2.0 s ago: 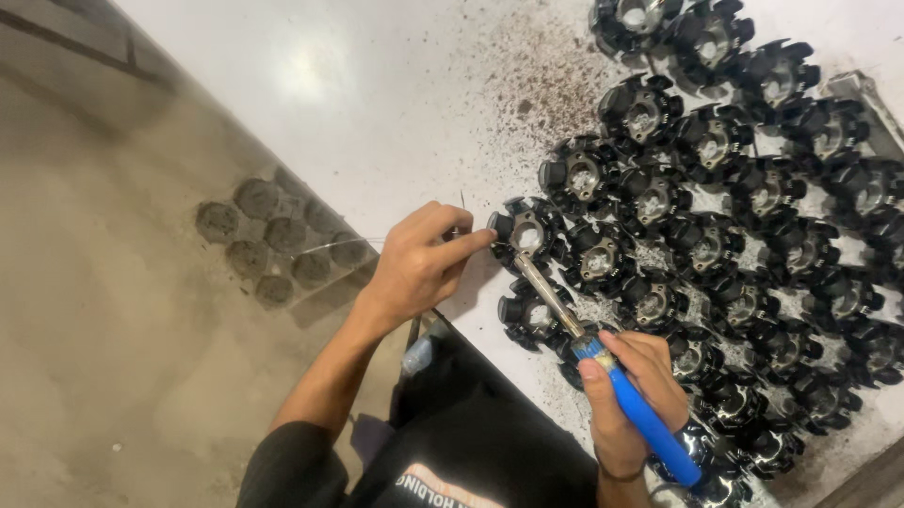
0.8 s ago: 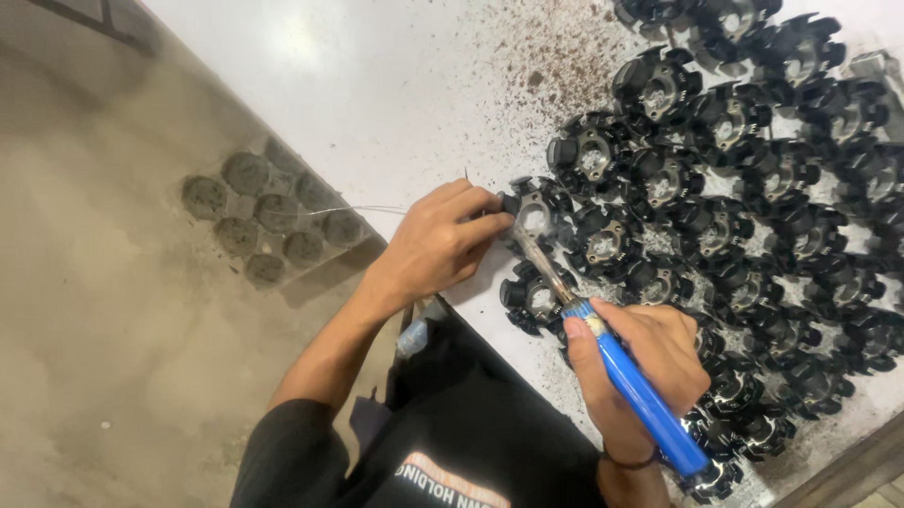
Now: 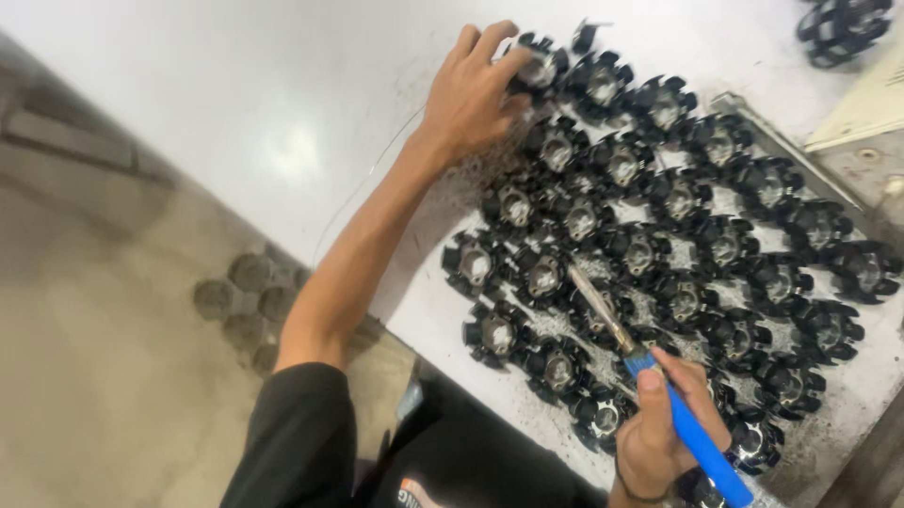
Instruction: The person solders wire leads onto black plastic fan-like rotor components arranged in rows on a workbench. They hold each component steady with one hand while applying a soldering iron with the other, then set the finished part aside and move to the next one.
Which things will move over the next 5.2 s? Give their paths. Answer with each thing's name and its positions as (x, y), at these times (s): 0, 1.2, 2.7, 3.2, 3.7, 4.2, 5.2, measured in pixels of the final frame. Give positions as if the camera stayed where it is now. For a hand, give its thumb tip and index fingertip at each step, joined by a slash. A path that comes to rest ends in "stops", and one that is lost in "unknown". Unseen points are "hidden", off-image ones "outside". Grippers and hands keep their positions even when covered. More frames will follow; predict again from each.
blue-handled soldering iron: (655, 384) (669, 440) (626, 340) (631, 403) (586, 402) (548, 402) (526, 411)
thin solder wire: (384, 152) hidden (274, 288) (315, 328) (318, 312) (323, 311) (323, 328)
black fan-like rotor: (534, 66) (372, 207) (383, 220) (419, 307) (433, 309) stops
left hand: (522, 104)/(526, 65) (376, 234)/(357, 208) (400, 250)/(375, 210) (424, 342)/(413, 295) (423, 329)/(412, 282) (393, 313)/(408, 296) (393, 340)/(410, 321)
right hand: (646, 370)/(654, 358) (653, 440)/(670, 410) (629, 337)/(634, 313) (632, 407)/(648, 387) (571, 400)/(582, 373) (532, 398)/(545, 373) (511, 407)/(521, 381)

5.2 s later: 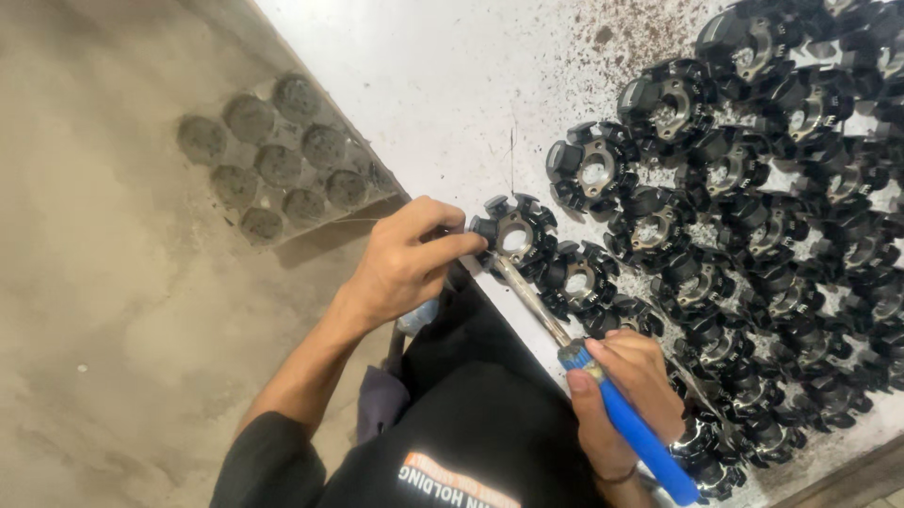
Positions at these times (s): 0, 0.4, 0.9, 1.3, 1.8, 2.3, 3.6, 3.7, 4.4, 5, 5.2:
blue-handled soldering iron: (590, 375) (552, 385) (620, 352) (583, 358) (574, 359) (604, 357) (589, 328) (592, 326) (593, 328) (681, 267) (659, 262)
thin solder wire: (367, 220) (388, 217) (390, 282) (433, 238) (435, 239) (416, 312) (361, 242) (361, 241) (361, 249) hidden hidden
left hand: (444, 254)/(476, 240) (446, 258)/(482, 246) (403, 242)/(414, 237) (445, 244)/(473, 236) (449, 254)/(470, 244) (424, 265)/(444, 262) (465, 251)/(485, 233) (469, 253)/(485, 234) (465, 250)/(483, 233) (568, 194)/(621, 179) (550, 161)/(579, 144)
right hand: (572, 365)/(593, 342) (534, 374)/(561, 354) (633, 359)/(620, 319) (577, 358)/(581, 327) (571, 361)/(578, 331) (598, 355)/(602, 321) (583, 338)/(588, 299) (582, 339)/(587, 300) (587, 341)/(590, 301) (681, 273)/(685, 234) (651, 269)/(655, 232)

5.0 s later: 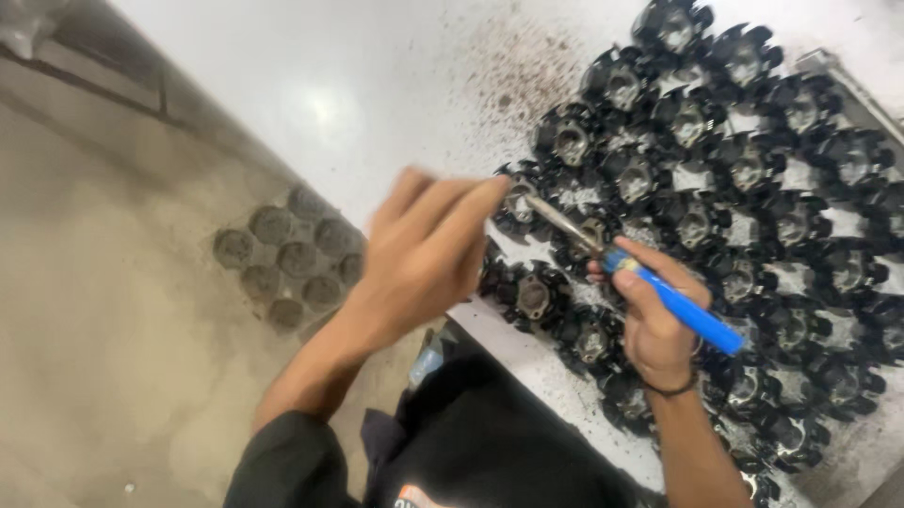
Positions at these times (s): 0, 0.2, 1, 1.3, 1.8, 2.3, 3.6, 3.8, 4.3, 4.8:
blue-handled soldering iron: (627, 271) (614, 273) (599, 273) (606, 277) (611, 274) (611, 275) (651, 222) (640, 221) (653, 218) (666, 216)
thin solder wire: hidden hidden hidden hidden (387, 243) hidden (398, 201) (401, 197) (410, 204) (409, 217)
left hand: (470, 213)/(494, 191) (488, 203)/(505, 184) (487, 210)/(491, 203) (484, 215)/(488, 206) (488, 214)/(489, 209) (482, 211)/(493, 201) (527, 132)/(538, 126) (531, 141)/(540, 136) (535, 146)/(536, 145) (538, 154)/(545, 149)
right hand: (628, 276)/(623, 242) (607, 280)/(604, 247) (591, 283)/(595, 250) (596, 282)/(598, 249) (610, 282)/(613, 247) (602, 286)/(606, 251) (642, 220)/(644, 192) (634, 223)/(638, 192) (648, 221)/(648, 191) (662, 224)/(658, 193)

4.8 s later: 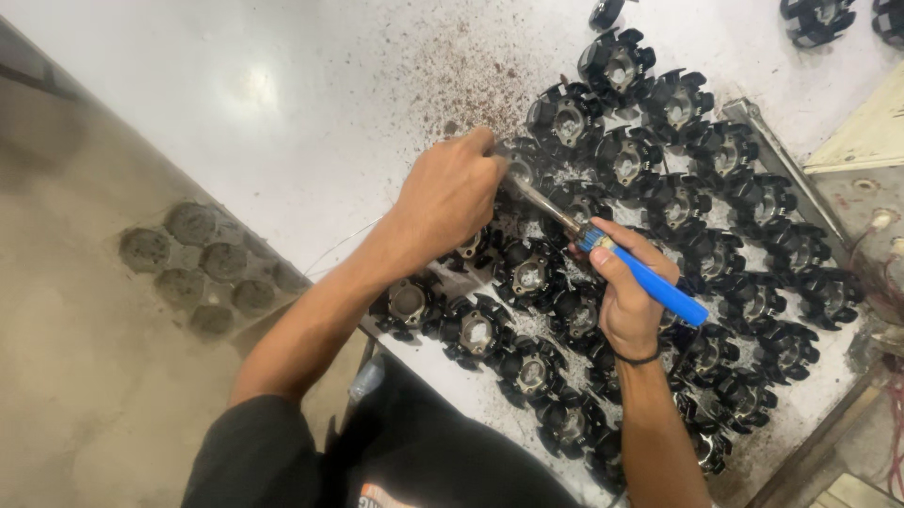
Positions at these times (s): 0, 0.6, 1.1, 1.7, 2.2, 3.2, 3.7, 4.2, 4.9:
blue-handled soldering iron: (603, 247) (605, 246) (597, 250) (633, 192) (631, 201) (627, 192) (629, 193) (681, 131) (668, 153)
thin solder wire: (346, 240) (336, 253) (336, 250) (387, 255) (379, 265) (383, 253) (381, 250) (382, 246) (384, 240)
left hand: (483, 179)/(490, 173) (480, 178)/(488, 174) (487, 173)/(487, 169) (563, 74)/(588, 64) (522, 116)/(535, 110) (524, 111)/(534, 113) (529, 101)/(531, 105) unknown
right hand: (599, 255)/(596, 223) (600, 256)/(599, 223) (591, 256)/(590, 226) (628, 193)/(629, 165) (621, 202)/(627, 173) (621, 195)/(624, 166) (619, 196)/(623, 167) (677, 125)/(679, 101) (664, 155)/(666, 127)

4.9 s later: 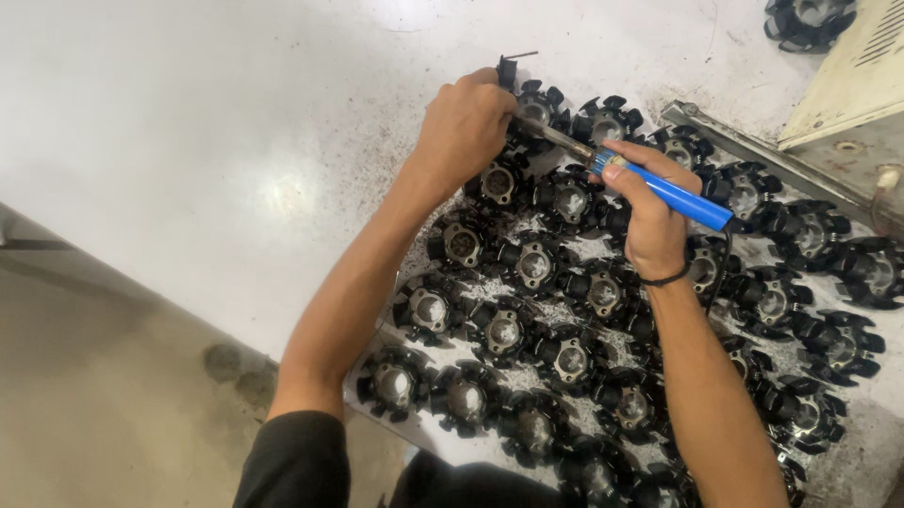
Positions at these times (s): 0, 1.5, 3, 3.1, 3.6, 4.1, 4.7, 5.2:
blue-handled soldering iron: (619, 169) (694, 184) (685, 184) (682, 185) (662, 248) (648, 245) stops
thin solder wire: (379, 322) (358, 349) hidden hidden hidden hidden hidden hidden
left hand: (499, 110)/(514, 112) outside (564, 117)/(575, 123) (566, 116)/(573, 120) (537, 158)/(545, 156) (526, 178)/(537, 174) (533, 179)/(543, 178) (530, 184)/(545, 179)
right hand: (613, 173)/(608, 145) (689, 184)/(689, 159) (676, 188)/(673, 160) (673, 187)/(670, 159) (661, 240)/(661, 212) (641, 246)/(636, 219) (644, 245)/(639, 219) (649, 245)/(643, 218)

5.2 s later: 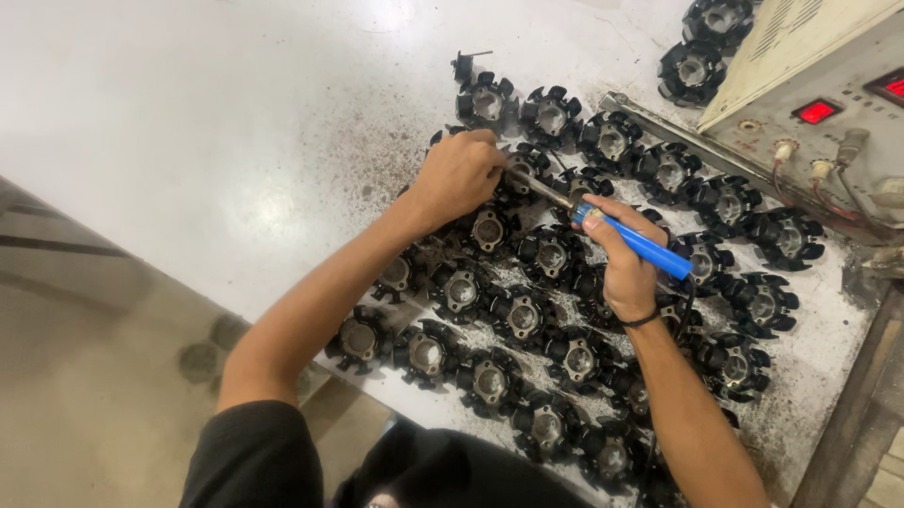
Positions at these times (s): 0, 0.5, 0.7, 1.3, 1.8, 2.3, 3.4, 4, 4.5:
blue-handled soldering iron: (596, 220) (615, 222) (624, 261) (572, 273) (576, 272) (577, 272) (588, 267) (568, 342) (567, 339)
thin solder wire: hidden hidden hidden (286, 329) (298, 319) (301, 322) (308, 314) (283, 349) (304, 336)
left hand: (489, 171)/(504, 167) (492, 165)/(497, 165) (470, 214)/(471, 209) (463, 231)/(472, 223) (463, 228)/(475, 227) (462, 231)/(474, 226) (437, 277)/(440, 273) (427, 297)/(438, 281) (444, 302)/(445, 295)
right hand: (593, 220)/(588, 198) (613, 220)/(611, 192) (608, 255)/(603, 227) (568, 279)/(563, 252) (569, 274)/(562, 251) (574, 278)/(567, 250) (581, 270)/(576, 244) (567, 342)/(563, 311) (560, 347)/(555, 315)

